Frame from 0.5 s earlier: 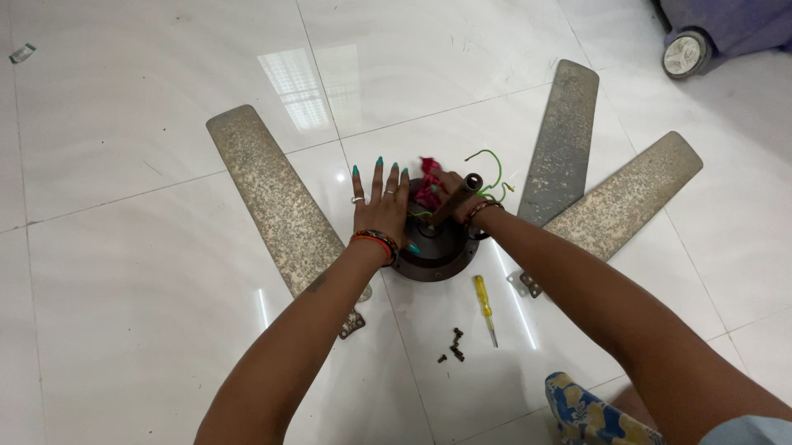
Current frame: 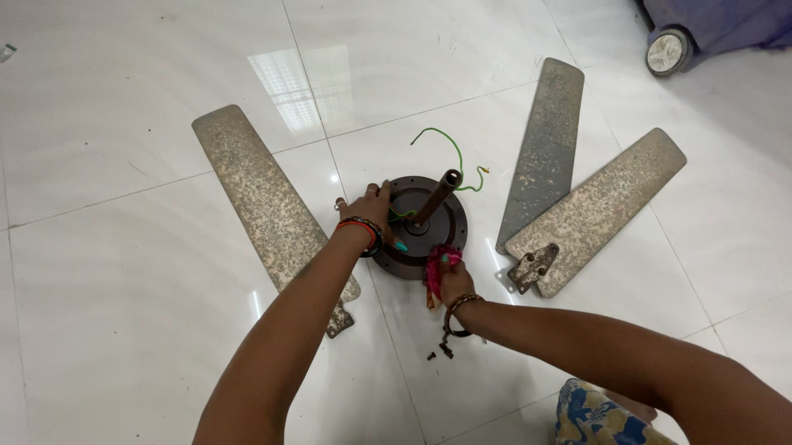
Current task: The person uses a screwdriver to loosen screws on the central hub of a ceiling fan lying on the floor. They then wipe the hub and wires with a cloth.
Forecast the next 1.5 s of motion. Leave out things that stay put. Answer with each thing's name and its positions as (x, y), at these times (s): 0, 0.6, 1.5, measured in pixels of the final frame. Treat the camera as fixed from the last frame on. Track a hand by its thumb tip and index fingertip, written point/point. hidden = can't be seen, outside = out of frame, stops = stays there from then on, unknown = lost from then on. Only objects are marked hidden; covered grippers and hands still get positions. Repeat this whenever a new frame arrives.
red cloth: (438, 267) (402, 190) (452, 224)
left hand: (403, 248)/(384, 181) (388, 242)/(376, 180) (376, 260)/(360, 215)
right hand: (443, 266)/(441, 266) (414, 205)/(403, 191) (452, 216)/(459, 222)

